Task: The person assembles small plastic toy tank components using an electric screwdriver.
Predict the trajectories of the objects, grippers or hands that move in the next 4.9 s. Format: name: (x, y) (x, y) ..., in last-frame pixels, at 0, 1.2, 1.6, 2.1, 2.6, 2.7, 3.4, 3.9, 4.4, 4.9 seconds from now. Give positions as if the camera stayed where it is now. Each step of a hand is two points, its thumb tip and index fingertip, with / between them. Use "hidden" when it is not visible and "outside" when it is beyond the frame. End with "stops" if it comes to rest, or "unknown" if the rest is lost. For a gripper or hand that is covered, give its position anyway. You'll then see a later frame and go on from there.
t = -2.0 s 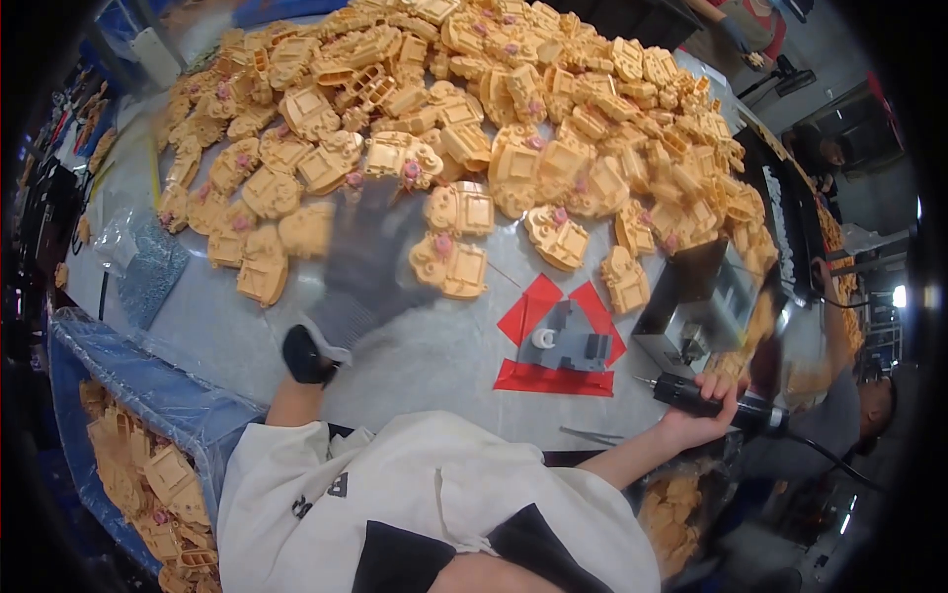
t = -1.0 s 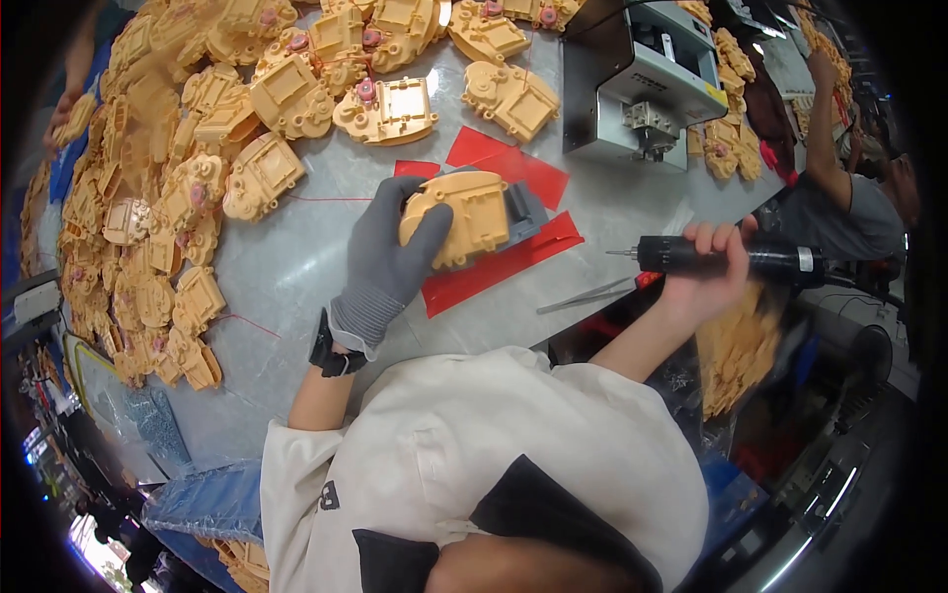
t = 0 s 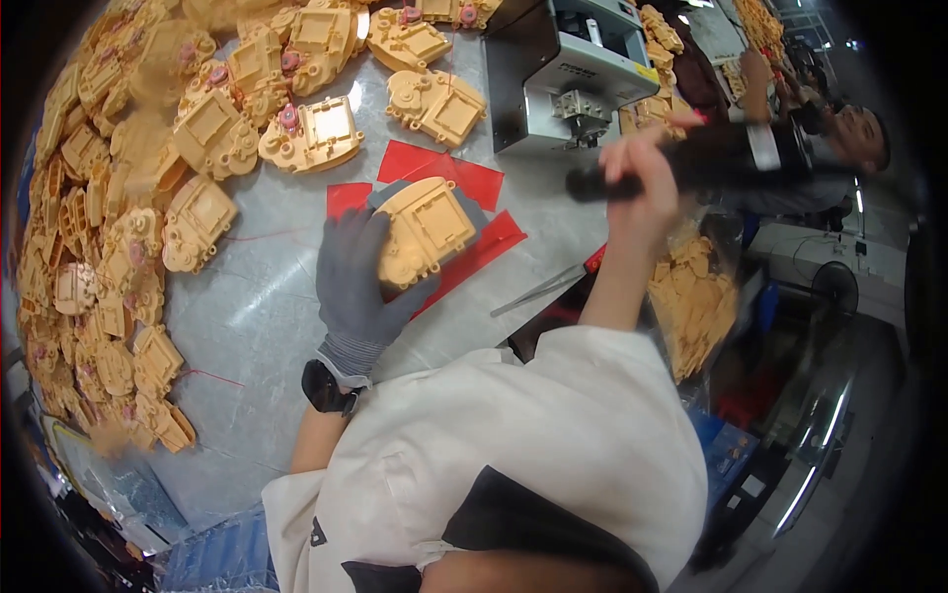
black electric screwdriver: (696, 163) (711, 103) (640, 243) (604, 247) (563, 253) (557, 261) (570, 260) (570, 257) (580, 264) (563, 259)
left hand: (434, 273)/(389, 208) (425, 284)/(383, 219) (427, 285)/(385, 220) (426, 298)/(397, 276) (416, 297)/(400, 275) (412, 296)/(400, 275) stops
right hand: (647, 144)/(682, 112) (647, 81)/(681, 73) (616, 230)/(660, 131) unknown

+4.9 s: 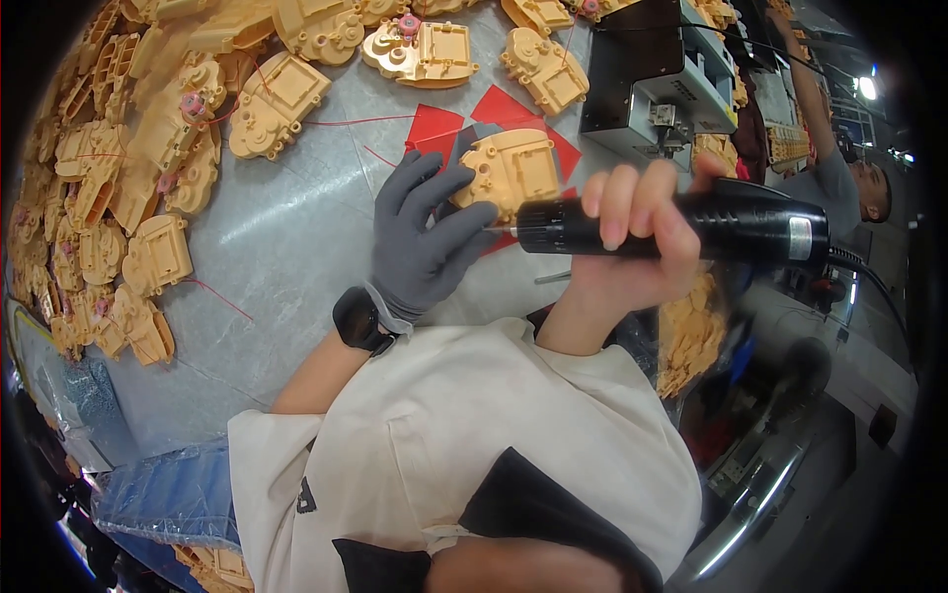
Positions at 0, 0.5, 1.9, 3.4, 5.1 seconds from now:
black electric screwdriver: (678, 227) (684, 235) (662, 246) (716, 164) (785, 177)
left hand: (476, 233)/(487, 206) (480, 237)/(491, 214) (492, 229)/(484, 166) (493, 222)/(473, 143) (491, 219)/(492, 156)
right hand: (673, 221)/(713, 139) (659, 226)/(705, 139) (529, 218)/(607, 176) (742, 224)/(652, 35) (766, 136)/(787, 132)

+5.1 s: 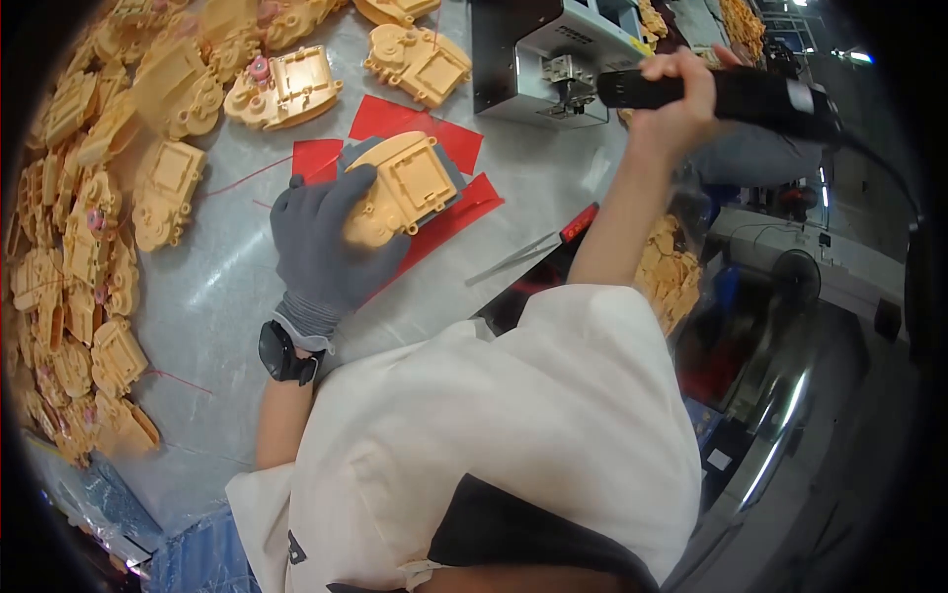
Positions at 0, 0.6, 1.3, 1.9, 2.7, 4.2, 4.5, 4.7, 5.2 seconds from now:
black electric screwdriver: (718, 96) (638, 201) (603, 187) (716, 212) (656, 190) (723, 113) (698, 75) (701, 176) (632, 203)
tan plastic tank housing: (117, 356) (117, 356) (117, 356) (117, 356) (128, 382) (415, 183) (398, 187) stops
left hand: (394, 235)/(371, 172) (402, 243)/(365, 163) (399, 235)/(358, 159) (120, 545)/(99, 523) (164, 370)/(95, 335) (443, 220)/(418, 122) (409, 233)/(346, 145) (408, 245)/(340, 175) (391, 253)/(348, 188)
right hand: (684, 56)/(710, 46) (555, 192)/(615, 63) (485, 166)/(556, 106) (741, 197)/(746, 173) (662, 173)/(673, 140) (688, 71)/(730, 57) (670, 57)/(694, 36) (663, 142)/(705, 91) (555, 187)/(622, 93)

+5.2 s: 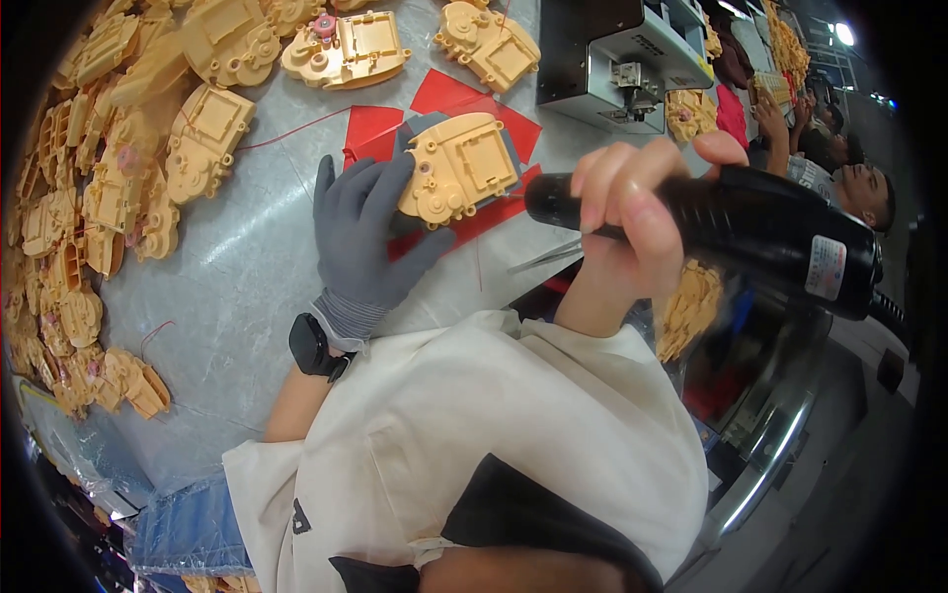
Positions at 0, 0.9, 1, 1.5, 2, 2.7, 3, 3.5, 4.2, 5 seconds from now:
black electric screwdriver: (708, 225) (729, 210) (786, 222) (711, 241) (631, 260) (751, 240) (762, 119) (692, 127) (596, 63) (712, 188)
tan plastic tank housing: (458, 169) (456, 164) (462, 167) (455, 167) (454, 170) (460, 169) (461, 169) (448, 168) (442, 173) outside
left hand: (441, 232)/(409, 160) (443, 225)/(416, 152) (434, 223)/(415, 154) (443, 232)/(417, 154) (442, 231)/(425, 161) (448, 227)/(426, 159) (446, 221)/(424, 153) (448, 222)/(406, 137) (453, 236)/(379, 134) (148, 554)/(104, 526)
right hand: (642, 197)/(712, 122) (726, 187)/(759, 154) (780, 174)/(809, 156) (684, 220)/(746, 140) (513, 236)/(607, 155) (739, 216)/(790, 172) (732, 84)/(763, 84) (554, 105)/outside (460, 70)/outside (731, 163)/(733, 145)

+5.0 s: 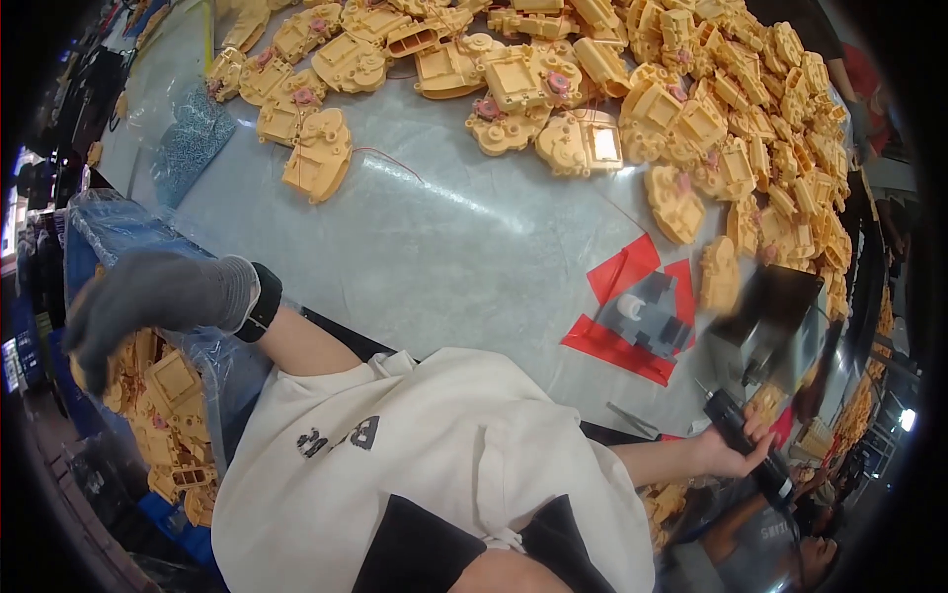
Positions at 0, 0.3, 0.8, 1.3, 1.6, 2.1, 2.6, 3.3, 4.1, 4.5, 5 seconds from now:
black electric screwdriver: (749, 449) (750, 459) (732, 458) (724, 465) (728, 463) (729, 461) (728, 461) (719, 479) (721, 467) (713, 490) (718, 479)
tan plastic tank housing: (318, 154) (335, 133) (466, 190) (647, 299) (677, 309) (664, 317) stops
left hand: (221, 225)/(245, 137) (328, 136)/(335, 90) (474, 176)/(489, 142) (623, 319)/(609, 287) (670, 314)/(694, 280) (668, 305)/(685, 285) (670, 322)/(695, 274) (744, 322)/(752, 296) (675, 323)/(688, 281) (721, 286)/(711, 274) (631, 291)/(636, 240)
right hand: (770, 441)/(778, 433) (768, 449)/(777, 440) (747, 449)/(763, 444) (738, 454)/(751, 451) (740, 450)/(754, 447) (740, 448)/(753, 445) (738, 447)/(752, 443) (732, 464)/(743, 463) (735, 455)/(745, 453) (726, 477)/(738, 475) (733, 469)/(745, 467)

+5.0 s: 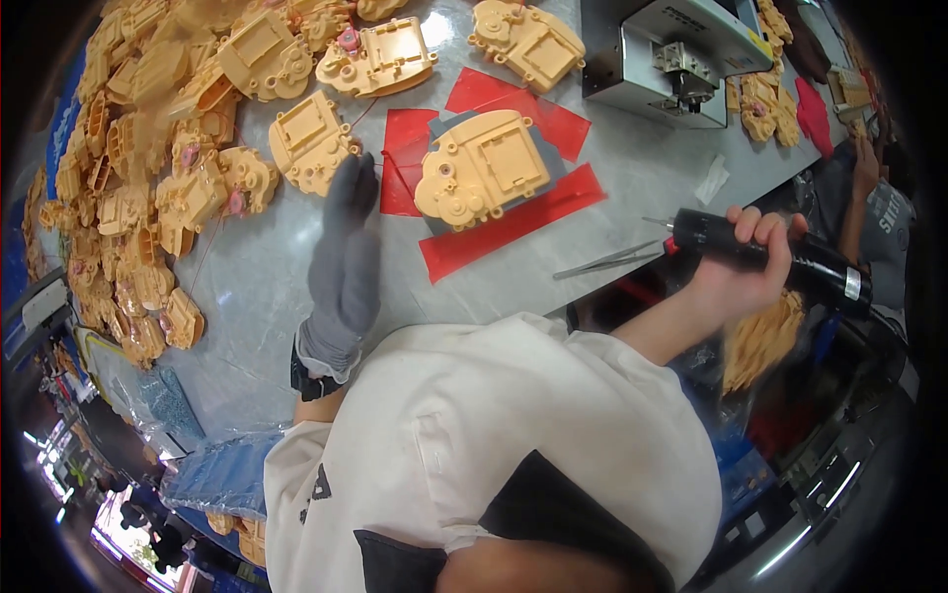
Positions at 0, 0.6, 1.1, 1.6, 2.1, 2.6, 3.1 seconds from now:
black electric screwdriver: (770, 258) (786, 250) (844, 153) (766, 280) (704, 196) (685, 221) (825, 113)
left hand: (372, 217)/(357, 152) (474, 226)/(417, 141) (476, 266)/(386, 160) (484, 231)/(428, 150) (467, 248)/(409, 174) (464, 235)/(438, 183) (471, 232)/(442, 176)
right hand: (780, 233)/(797, 213) (795, 220)/(814, 199) (811, 89)/(849, 88) (700, 232)/(816, 113) (583, 162)/(674, 66) (553, 178)/(656, 115) (781, 63)/(819, 51)

